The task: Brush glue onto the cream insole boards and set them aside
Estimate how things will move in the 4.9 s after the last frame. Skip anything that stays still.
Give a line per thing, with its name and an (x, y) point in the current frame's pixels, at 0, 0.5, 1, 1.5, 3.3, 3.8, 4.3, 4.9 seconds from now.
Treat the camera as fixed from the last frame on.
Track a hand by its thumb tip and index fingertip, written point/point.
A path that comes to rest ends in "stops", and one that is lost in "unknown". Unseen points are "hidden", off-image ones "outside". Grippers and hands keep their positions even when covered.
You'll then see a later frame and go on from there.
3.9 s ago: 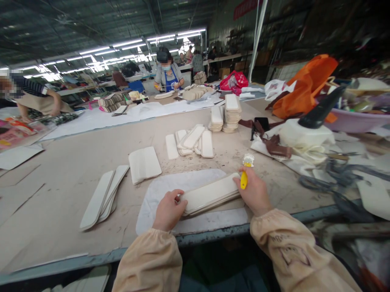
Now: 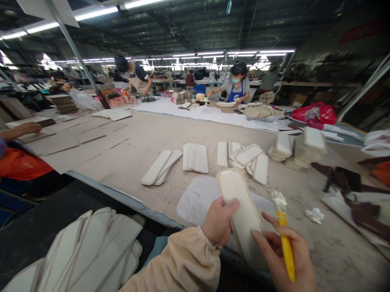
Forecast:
yellow glue brush: (285, 239) (287, 242) (284, 242) (280, 241) hidden hidden (303, 250) (260, 224)
cream insole board: (243, 217) (235, 212) (234, 214) (234, 214) outside outside hidden hidden
left hand: (244, 201)/(245, 202) (232, 190)/(232, 191) (230, 188)/(232, 190) (231, 188)/(230, 190) outside unknown

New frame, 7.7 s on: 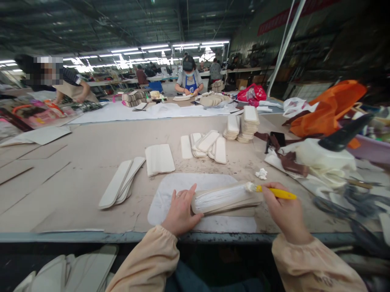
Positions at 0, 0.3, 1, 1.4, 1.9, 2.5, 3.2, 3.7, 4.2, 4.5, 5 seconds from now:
yellow glue brush: (272, 191) (275, 190) (282, 188) (287, 186) (286, 182) (270, 185) (262, 186) (261, 186) (260, 190) (263, 186) (245, 189)
cream insole board: hidden hidden hidden (163, 158) (203, 156) (227, 194) (226, 196) (225, 197) (224, 198) (224, 194) (211, 198)
beige insole backing piece: (225, 197) (225, 197) (225, 197) (225, 197) (225, 197) (225, 197) (225, 197) (225, 197) (225, 197) (225, 197) (211, 199)
left hand: (201, 215)/(198, 186) (210, 222)/(201, 188) (176, 171)/(173, 168) (176, 165)/(173, 164) (189, 155)/(189, 158) (194, 195)/(194, 199) (193, 198)/(194, 201) (195, 199)/(195, 194) (195, 199)/(195, 199) (198, 194)/(198, 194) (190, 177)/(185, 177)

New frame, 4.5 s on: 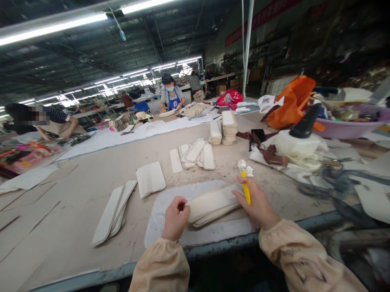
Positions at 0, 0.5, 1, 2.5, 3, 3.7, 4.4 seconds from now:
yellow glue brush: (246, 185) (229, 192) (224, 199) hidden (226, 205) stops
cream insole board: (213, 201) (198, 208) (187, 205) (183, 211) (186, 205) (188, 209) (187, 209)
beige insole backing piece: (213, 204) (198, 210) (184, 207) (173, 218) (181, 209) (181, 213) (182, 213)
left hand: (188, 207)/(188, 207) (174, 193)/(171, 193) (171, 191)/(175, 189) (162, 194)/(169, 190) (173, 196)/(174, 190) (173, 196)/(176, 191) (178, 196)/(179, 192)
right hand: (236, 191)/(239, 184) (221, 208)/(225, 196) (212, 206)/(220, 200) unknown

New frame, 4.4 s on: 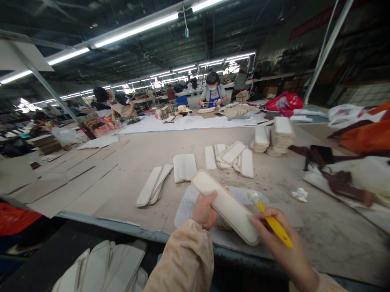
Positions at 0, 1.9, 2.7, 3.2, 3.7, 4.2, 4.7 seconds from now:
yellow glue brush: (272, 221) hidden (282, 219) (272, 216) (255, 213) (290, 214) (323, 215)
cream insole board: (225, 208) (91, 269) hidden hidden hidden hidden hidden
beige insole backing piece: (225, 209) (91, 270) hidden hidden hidden hidden hidden
left hand: (221, 192)/(220, 188) (78, 263)/(85, 246) unknown

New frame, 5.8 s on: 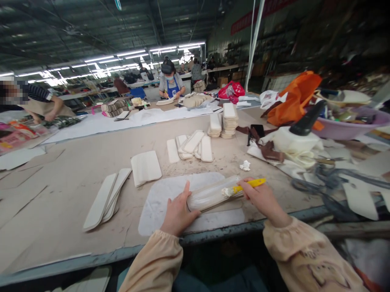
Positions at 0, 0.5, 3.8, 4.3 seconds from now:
yellow glue brush: (244, 187) (265, 177) hidden hidden
left hand: (198, 212)/(188, 181) (197, 211)/(187, 182) (164, 170)/(153, 168) (150, 170)/(141, 170)
right hand: (241, 181)/(244, 192) (260, 174)/(258, 177) unknown

